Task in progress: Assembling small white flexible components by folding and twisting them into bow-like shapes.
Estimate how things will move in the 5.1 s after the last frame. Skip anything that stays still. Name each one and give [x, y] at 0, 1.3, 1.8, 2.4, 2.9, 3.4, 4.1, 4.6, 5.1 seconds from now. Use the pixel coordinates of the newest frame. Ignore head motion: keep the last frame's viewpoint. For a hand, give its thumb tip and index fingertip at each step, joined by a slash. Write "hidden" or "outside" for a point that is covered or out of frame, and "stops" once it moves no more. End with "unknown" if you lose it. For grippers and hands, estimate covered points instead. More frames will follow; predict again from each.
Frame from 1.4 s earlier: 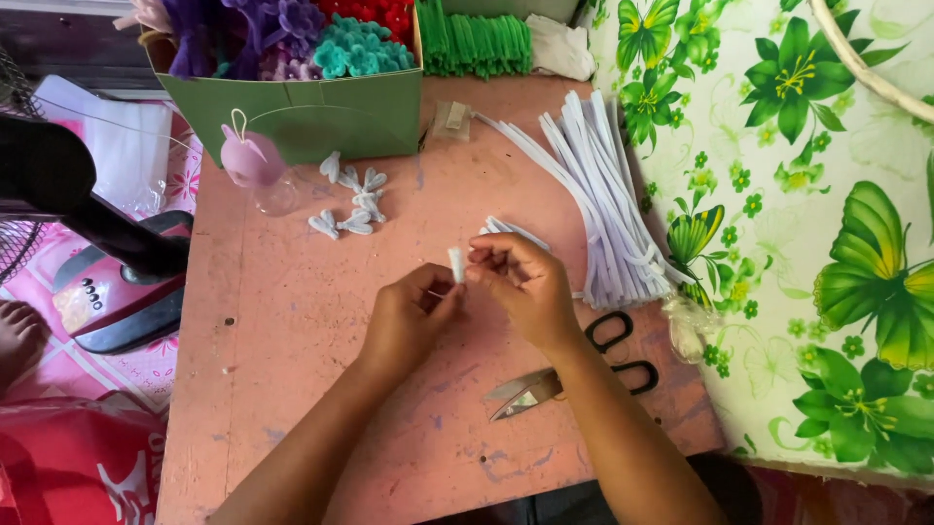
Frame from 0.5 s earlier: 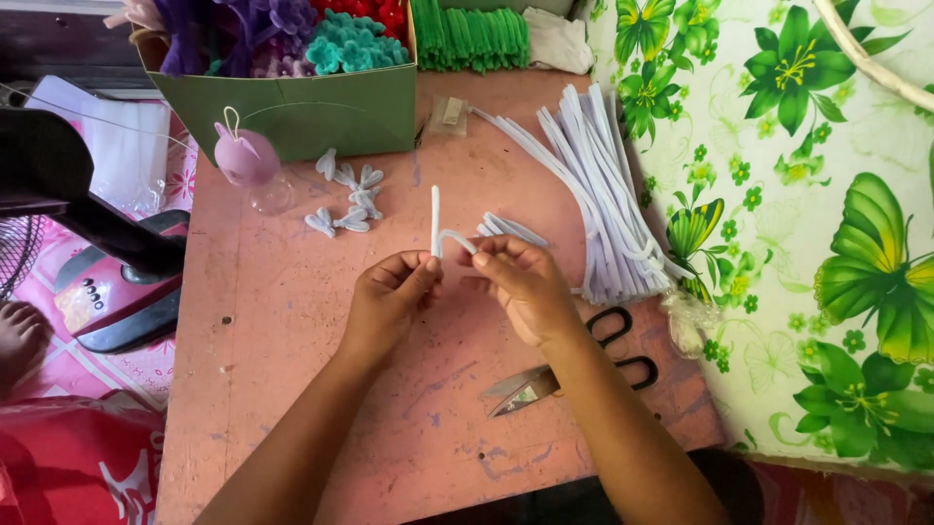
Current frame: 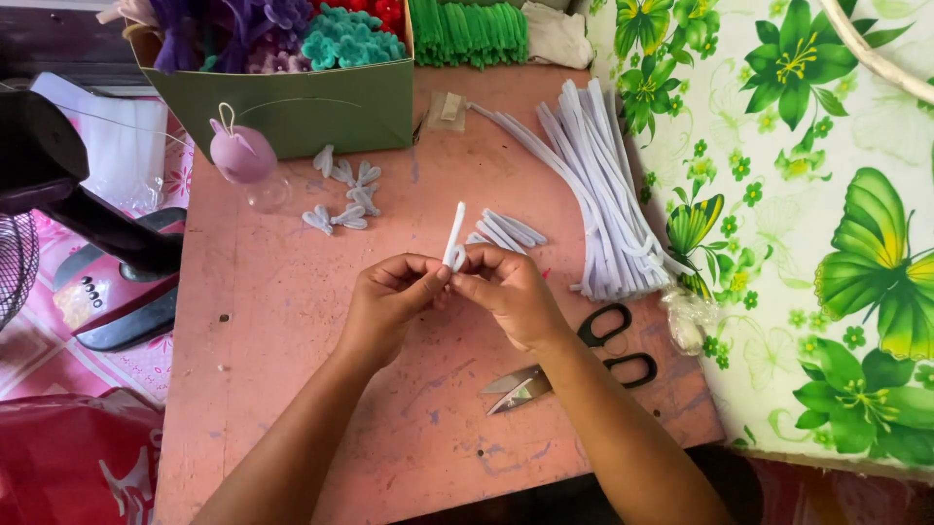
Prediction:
white pipe cleaner piece: [455, 245] [462, 252] [454, 248] [475, 258] [462, 256] [467, 262] [454, 274] [450, 289] [450, 279]
left hand: [448, 272]/[445, 273] [440, 273]/[441, 276] [427, 263]/[431, 271] [447, 274]/[443, 265] [443, 269]/[445, 269] [462, 280]/[457, 278] [442, 271]/[441, 265] [437, 274]/[442, 283] [446, 276]/[450, 276]
right hand: [437, 282]/[446, 275] [452, 275]/[446, 271] [447, 273]/[443, 259] [458, 267]/[458, 274] [445, 273]/[448, 260] [466, 258]/[472, 247] [466, 271]/[451, 260] [452, 267]/[444, 272] [453, 271]/[452, 273]

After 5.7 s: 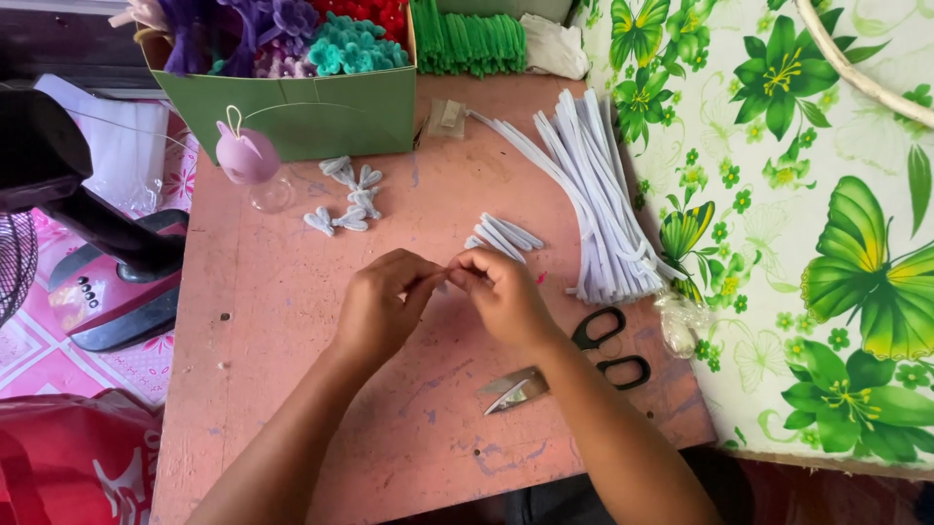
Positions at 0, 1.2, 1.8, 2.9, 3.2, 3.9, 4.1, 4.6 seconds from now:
white pipe cleaner piece: [444, 283] [438, 254] [434, 261] [431, 262] [428, 251] [357, 254] [337, 255] [337, 255]
white pipe cleaner piece: hidden hidden hidden hidden hidden [509, 238] [513, 206] [425, 264]
left hand: [438, 272]/[439, 270] [431, 263]/[429, 260] [439, 268]/[437, 267] [445, 264]/[447, 272] [442, 261]/[441, 256] [398, 257]/[385, 214] [415, 260]/[401, 223] [409, 246]/[414, 243]
right hand: [442, 273]/[444, 277] [439, 267]/[436, 259] [447, 266]/[442, 251] [449, 272]/[449, 275] [446, 265]/[446, 258] [530, 251]/[535, 242] [527, 229]/[534, 222] [434, 277]/[430, 257]

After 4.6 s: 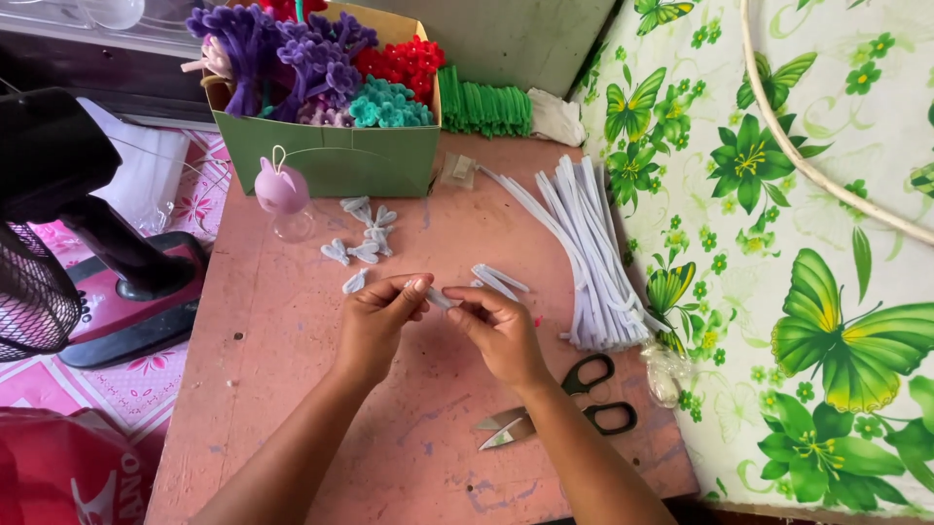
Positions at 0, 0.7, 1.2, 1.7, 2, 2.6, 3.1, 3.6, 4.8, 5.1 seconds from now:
white pipe cleaner piece: [436, 298] [426, 288] [471, 302] [480, 298] [466, 277] [467, 282] [468, 300] [470, 300] [469, 295] [479, 312]
left hand: [423, 280]/[426, 278] [449, 299]/[448, 305] [460, 333]/[459, 327] [465, 330]/[462, 331] [452, 312]/[452, 315] [448, 304]/[449, 308] [452, 314]/[447, 315] [451, 317]/[448, 317] [444, 318]/[445, 322] [446, 308]/[449, 309]
right hand: [445, 309]/[443, 291] [450, 313]/[455, 302] [480, 294]/[481, 276] [499, 282]/[504, 272] [503, 279]/[502, 274] [447, 313]/[452, 307] [454, 317]/[459, 317] [458, 314]/[490, 314] [448, 315]/[446, 314] [458, 311]/[458, 319]

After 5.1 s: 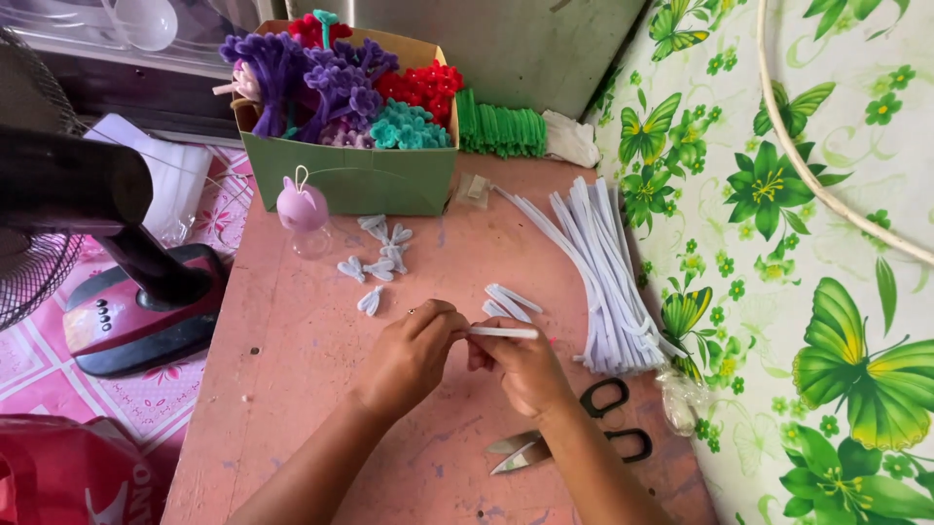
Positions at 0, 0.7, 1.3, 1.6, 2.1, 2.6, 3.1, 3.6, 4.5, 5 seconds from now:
white pipe cleaner piece: [493, 332] [485, 314] [492, 314] [479, 318] [474, 338] [466, 342] [460, 335] [467, 335] [464, 320] [475, 312]
left hand: [460, 328]/[463, 329] [462, 330]/[460, 334] [478, 341]/[475, 341] [467, 327]/[464, 326] [468, 334]/[464, 336] [459, 334]/[456, 337] [448, 325]/[449, 331] [465, 331]/[465, 326] [452, 313]/[451, 318] [474, 332]/[463, 328]
right hand: [472, 331]/[472, 339] [466, 333]/[465, 326] [493, 315]/[501, 303] [485, 319]/[484, 303] [484, 333]/[470, 321] [472, 329]/[471, 328] [465, 341]/[461, 322] [469, 329]/[466, 331] [470, 322]/[474, 304] [482, 317]/[480, 316]

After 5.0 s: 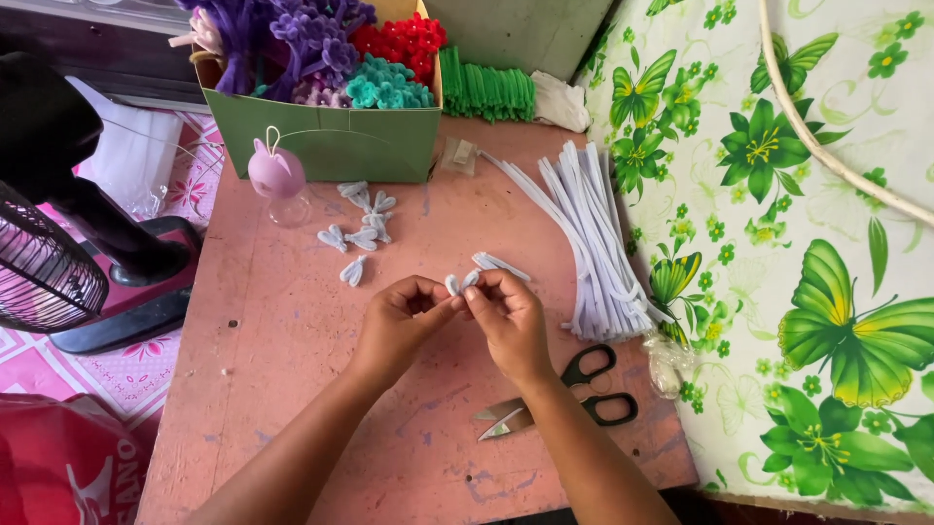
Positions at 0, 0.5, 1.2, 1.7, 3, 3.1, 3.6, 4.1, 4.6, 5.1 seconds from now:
white pipe cleaner piece: [461, 283] [446, 289] [436, 284] [446, 283] [365, 241] stops
white pipe cleaner piece: hidden hidden hidden hidden [445, 280] [466, 292] [488, 293] [460, 268] [465, 289] [464, 286]
left hand: [461, 303]/[450, 299] [456, 296]/[453, 301] [446, 286]/[442, 303] [465, 299]/[453, 284] [459, 301]/[455, 298] [473, 316]/[470, 313] [473, 327]/[473, 326] [449, 291]/[449, 298] [452, 305]/[446, 314] [446, 313]/[446, 320]
right hand: [469, 287]/[466, 286] [463, 291]/[460, 289] [453, 297]/[455, 299] [468, 292]/[466, 291] [471, 290]/[470, 278] [468, 296]/[477, 265] [499, 274]/[512, 263] [452, 301]/[456, 292] [460, 301]/[484, 285] [458, 309]/[454, 299]

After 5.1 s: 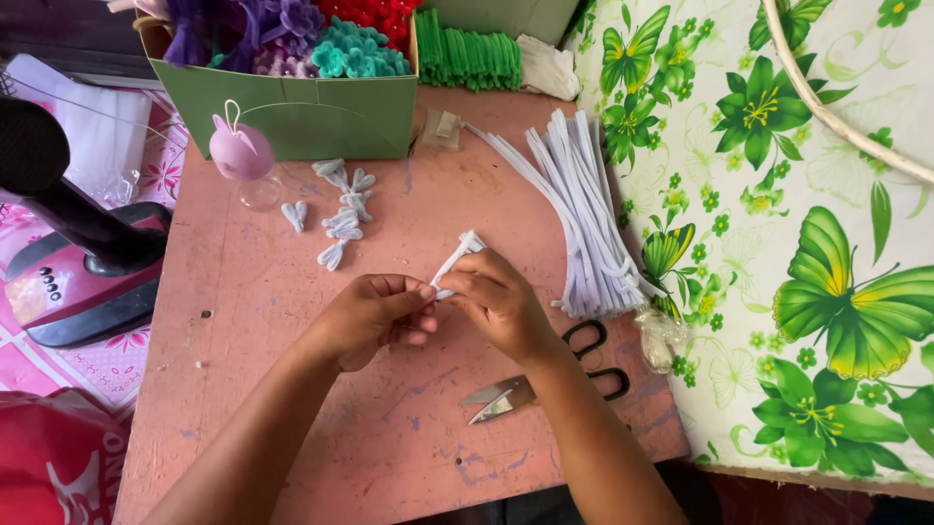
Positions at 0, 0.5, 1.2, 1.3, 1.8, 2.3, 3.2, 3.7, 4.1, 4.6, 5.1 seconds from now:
white pipe cleaner piece: [448, 267] [470, 289] [471, 278] [471, 268] [455, 264] [450, 263] [444, 282] [431, 287] [440, 300] [436, 283] [443, 294]
left hand: [431, 295]/[432, 303] [435, 279]/[440, 285] [435, 280]/[436, 284] [434, 280]/[432, 280] [431, 288]/[428, 290] [431, 286]/[428, 287] [436, 283]/[431, 284] [426, 280]/[421, 284] [426, 286]/[428, 292] [422, 278]/[421, 281] [441, 288]/[439, 286]
right hand: [441, 291]/[437, 281] [440, 289]/[440, 293] [443, 282]/[447, 293] [446, 281]/[448, 290] [434, 289]/[435, 274] [446, 285]/[450, 263] [456, 282]/[437, 268] [443, 287]/[438, 268] [438, 281]/[440, 282] [452, 276]/[445, 259] [447, 288]/[443, 290]

